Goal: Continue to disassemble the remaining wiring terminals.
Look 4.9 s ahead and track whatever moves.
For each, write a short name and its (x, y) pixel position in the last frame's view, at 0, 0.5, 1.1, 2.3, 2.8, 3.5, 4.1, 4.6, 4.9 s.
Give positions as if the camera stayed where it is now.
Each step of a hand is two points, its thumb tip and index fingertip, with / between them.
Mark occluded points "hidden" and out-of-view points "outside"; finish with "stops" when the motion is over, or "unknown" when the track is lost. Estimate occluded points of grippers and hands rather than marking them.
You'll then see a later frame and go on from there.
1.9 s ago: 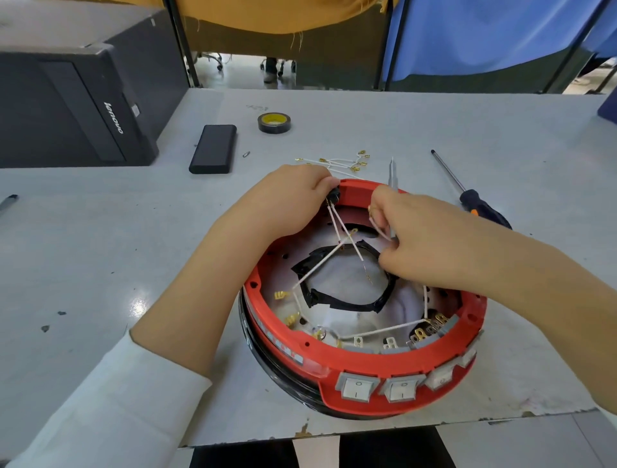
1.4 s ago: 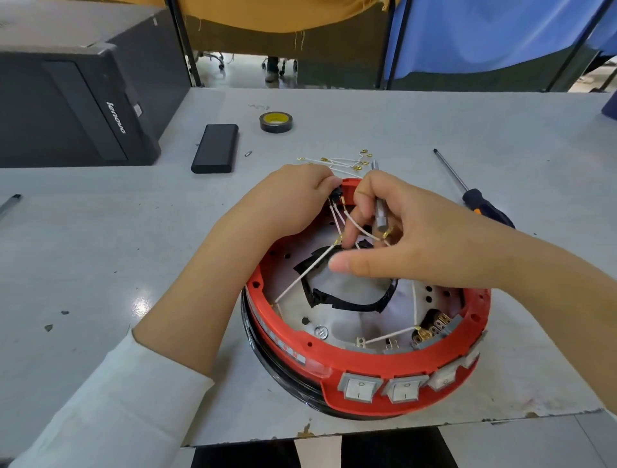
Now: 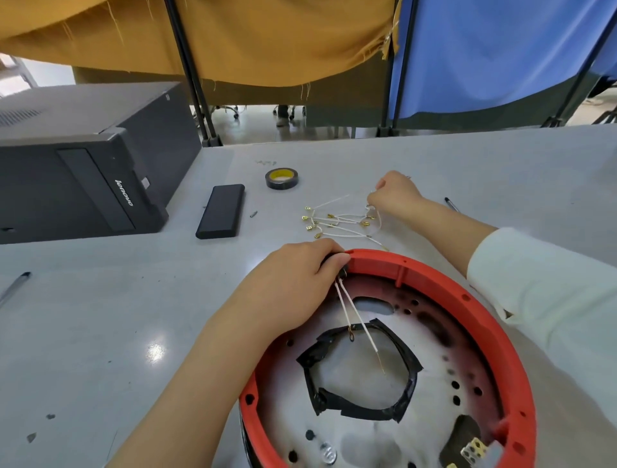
silver precision screwdriver: hidden (387, 206) (379, 242) (368, 231) (369, 237) (366, 236) (371, 234) stops
bunch of white wires with brass terminals: (355, 220) (337, 235) (337, 235) hidden hidden hidden hidden hidden hidden
left hand: (345, 247)/(348, 263) (338, 241)/(324, 272) (332, 240)/(329, 265) (335, 240)/(333, 261) (334, 237)/(325, 262) (333, 237)/(324, 262) (333, 239)/(330, 264) (332, 238)/(325, 262) (334, 237)/(331, 264)
right hand: (379, 201)/(380, 198) (364, 182)/(348, 214) (341, 226)/(366, 249) (338, 229)/(358, 243) (339, 241)/(355, 248) (337, 242)/(354, 249) (339, 237)/(363, 248) (336, 246)/(365, 253) (335, 237)/(368, 246)

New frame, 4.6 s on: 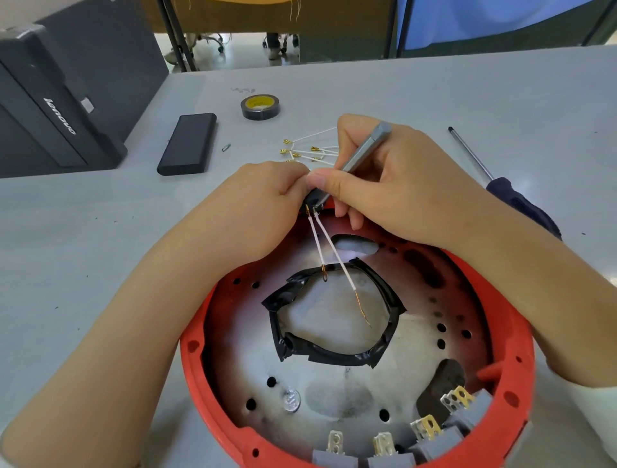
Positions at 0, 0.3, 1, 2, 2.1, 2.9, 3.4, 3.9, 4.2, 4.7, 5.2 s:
right hand: (309, 169)/(345, 177) (308, 158)/(349, 169) (303, 167)/(353, 174) (312, 158)/(350, 170) (310, 157)/(347, 172) (313, 155)/(341, 180) (314, 154)/(343, 178) (316, 157)/(345, 170) (306, 169)/(341, 183) (308, 176)/(332, 182) (310, 181)/(339, 187)

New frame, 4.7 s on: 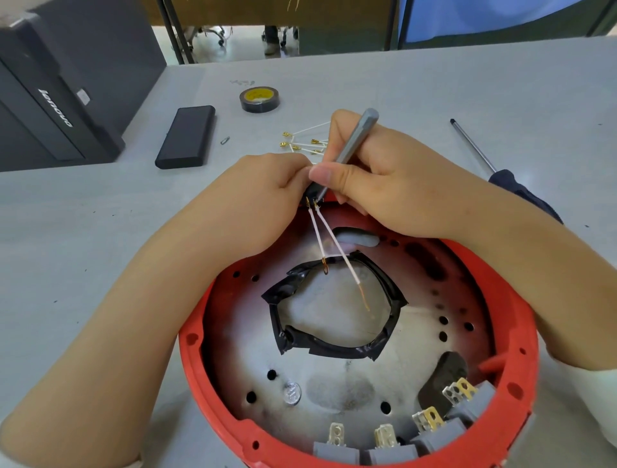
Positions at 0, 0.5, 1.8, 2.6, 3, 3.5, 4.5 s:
silver precision screwdriver: (345, 155) (345, 157) (341, 162) (350, 144) (352, 159) (350, 144) (360, 127)
right hand: (307, 167)/(331, 173) (308, 172)/(338, 178) (303, 166)/(335, 178) (313, 149)/(338, 161) (310, 155)/(341, 173) (316, 143)/(340, 160) (321, 125)/(344, 139)

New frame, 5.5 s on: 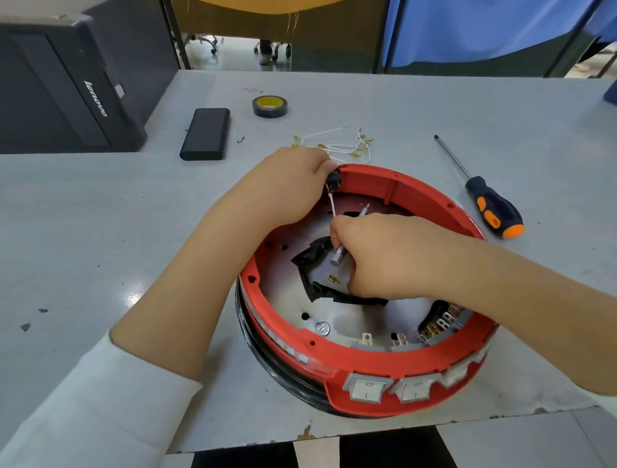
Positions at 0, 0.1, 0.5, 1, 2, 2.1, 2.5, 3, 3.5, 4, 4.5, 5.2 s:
silver precision screwdriver: (348, 237) (350, 235) (403, 167) (403, 152) (365, 127) (367, 118) (373, 146) (375, 142) (379, 150) (374, 152) (374, 153) (382, 157)
white wire with brass terminal and bare copper end: (344, 286) (343, 285) (358, 211) (364, 194) hidden hidden hidden hidden hidden hidden hidden hidden
left hand: (329, 153)/(322, 176) (330, 154)/(321, 178) (337, 116)/(352, 125) (357, 145)/(352, 152) (325, 154)/(328, 172) (325, 156)/(328, 174) (325, 157)/(326, 182) (325, 157)/(335, 172) stops
right hand: (343, 278)/(336, 247) (344, 277)/(336, 249) (357, 194)/(386, 173) (354, 175)/(388, 151) (340, 151)/(351, 139) (337, 116)/(354, 124) (340, 121)/(339, 167) (339, 134)/(360, 147) (342, 143)/(373, 154) (339, 139)/(369, 157) (337, 139)/(368, 158) (346, 151)/(378, 160)

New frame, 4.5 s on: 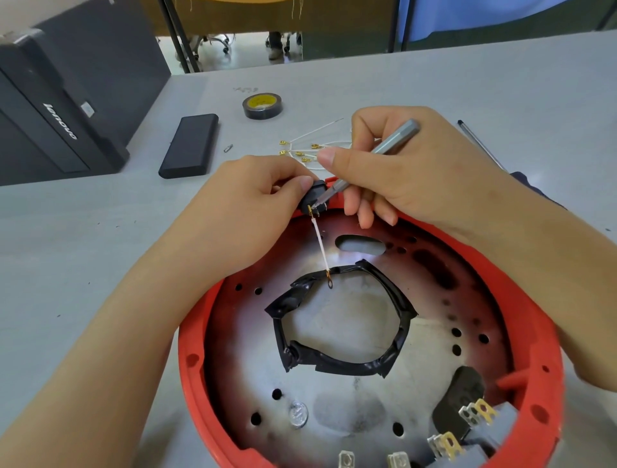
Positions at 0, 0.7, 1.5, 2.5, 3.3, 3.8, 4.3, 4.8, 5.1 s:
silver precision screwdriver: (365, 164) (376, 169) (373, 174) (369, 165) (370, 163) (375, 150) (329, 138) (335, 141) (325, 141)
round red and black appliance base: (370, 343) (370, 343) (370, 343) (370, 343) (370, 343) (373, 342) (370, 361) (364, 367) (364, 367)
left hand: (309, 172)/(323, 191) (308, 171)/(322, 193) (309, 171)/(323, 193) (311, 172)/(325, 193) (308, 172)/(324, 190) (298, 190)/(327, 160) (306, 188)/(332, 194) (310, 180)/(329, 198) (310, 180)/(324, 200)
right hand: (316, 149)/(357, 172) (329, 164)/(369, 176) (329, 170)/(365, 182) (325, 167)/(359, 176) (325, 154)/(360, 171) (330, 132)/(360, 146) (291, 121)/(322, 158) (297, 119)/(323, 161) (290, 123)/(318, 159)

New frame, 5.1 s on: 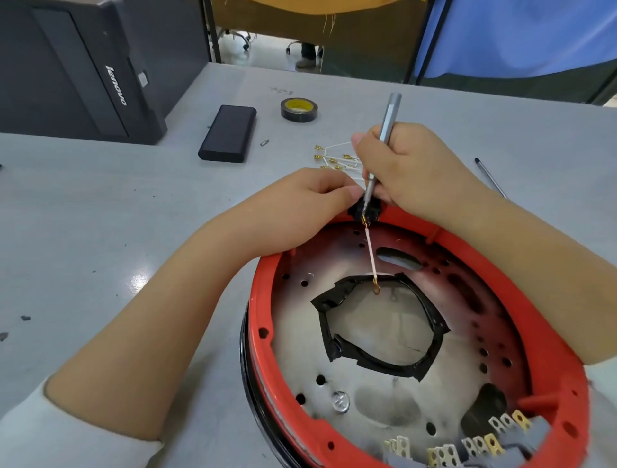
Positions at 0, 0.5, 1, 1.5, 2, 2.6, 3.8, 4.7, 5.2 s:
silver precision screwdriver: (381, 154) (387, 150) (389, 147) (371, 151) (384, 151) (376, 149) (380, 151) (387, 149) (397, 183)
round red and black appliance base: (415, 350) (415, 350) (415, 350) (415, 350) (415, 350) (415, 350) (415, 350) (395, 365) (399, 366)
left hand: (361, 186)/(367, 207) (362, 184)/(360, 208) (361, 183)/(363, 208) (359, 186)/(371, 204) (362, 184)/(367, 205) (360, 185)/(369, 202) (362, 185)/(371, 203) (333, 198)/(352, 206) (350, 191)/(356, 215)
right hand: (351, 132)/(373, 169) (355, 131)/(381, 166) (359, 124)/(381, 164) (339, 131)/(361, 170) (348, 130)/(367, 168) (343, 129)/(360, 168) (347, 128)/(375, 165) (347, 139)/(381, 154) (358, 174)/(401, 182)

